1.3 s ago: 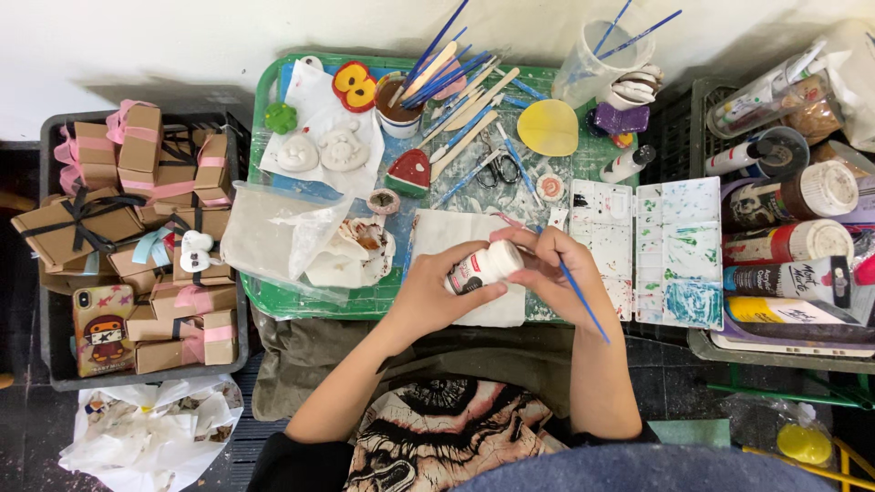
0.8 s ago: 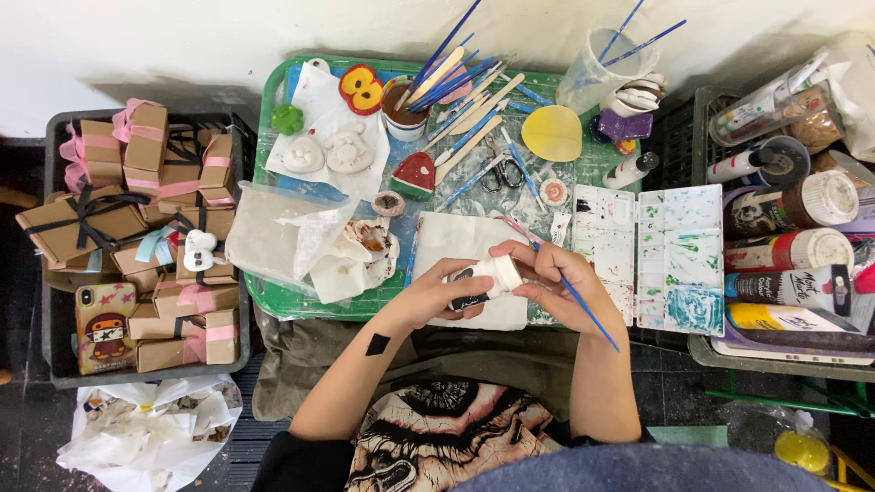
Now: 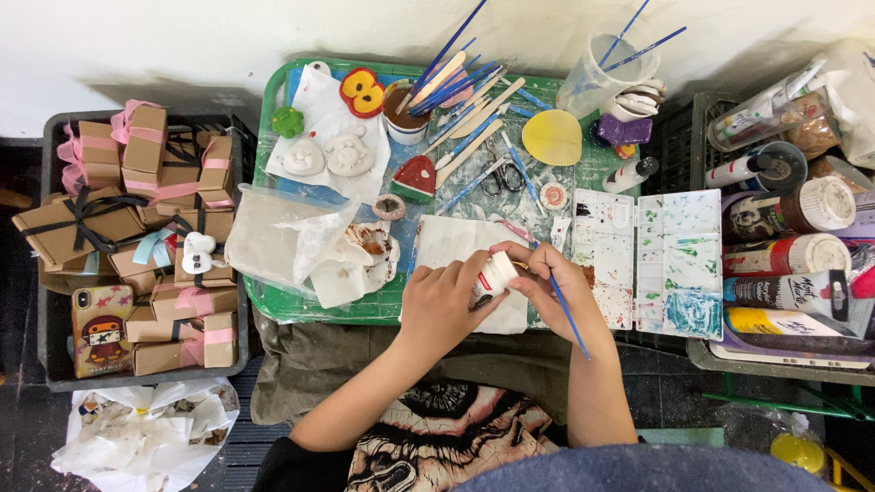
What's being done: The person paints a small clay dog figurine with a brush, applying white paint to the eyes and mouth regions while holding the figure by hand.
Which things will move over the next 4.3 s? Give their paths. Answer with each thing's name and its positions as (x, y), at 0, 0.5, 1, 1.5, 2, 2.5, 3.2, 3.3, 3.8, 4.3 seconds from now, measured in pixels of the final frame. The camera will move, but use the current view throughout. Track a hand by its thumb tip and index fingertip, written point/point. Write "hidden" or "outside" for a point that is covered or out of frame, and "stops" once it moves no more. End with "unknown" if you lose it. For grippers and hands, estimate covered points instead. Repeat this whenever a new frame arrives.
small white paint jar: (491, 277) (475, 319) (487, 286) (499, 296) (505, 294) (508, 278) (515, 105) (517, 104) (542, 101) (542, 101)
thin blue paintbrush: (566, 309) (524, 338) (516, 304) (541, 311) (549, 306) (544, 294) (684, 318) (684, 323) (657, 267) (496, 85)
left hand: (501, 293)/(482, 257) (482, 336)/(485, 333) (491, 303)/(479, 271) (515, 319)/(501, 291) (521, 313)/(520, 313) (528, 301)/(505, 261) (526, 122)/(512, 85) (526, 122)/(514, 84) (482, 196)/(475, 162) (430, 252)/(425, 235)
right hand: (510, 279)/(539, 278) (487, 332)/(504, 307) (498, 265)/(504, 265) (522, 274)/(518, 275) (518, 287)/(525, 270) (519, 268)/(529, 255) (704, 293)/(680, 275) (696, 291)/(678, 276) (657, 258)/(645, 243) (493, 81)/(494, 82)

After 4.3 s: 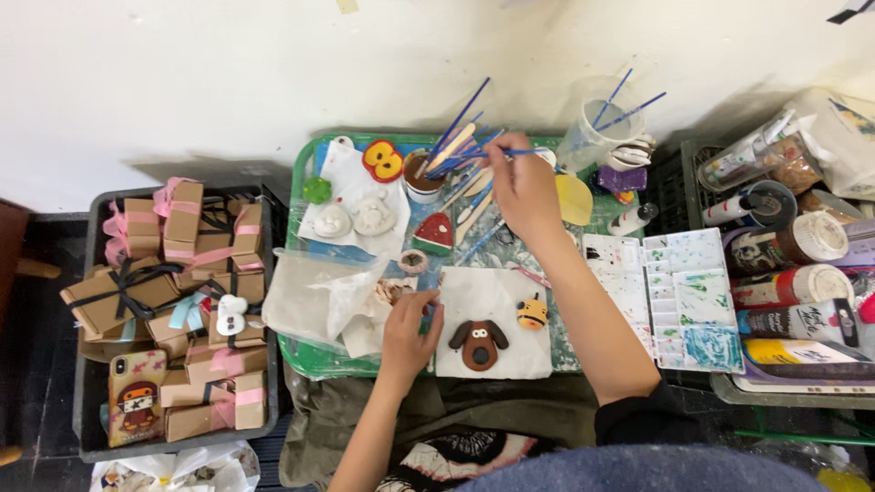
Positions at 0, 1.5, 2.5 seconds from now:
thin blue paintbrush: (495, 153) (454, 148) hidden
left hand: (442, 305)/(436, 289) (431, 301)/(427, 291) (317, 189)/(281, 157)
right hand: (492, 150)/(492, 151) (422, 164)/(438, 163) (429, 169)/(437, 170)

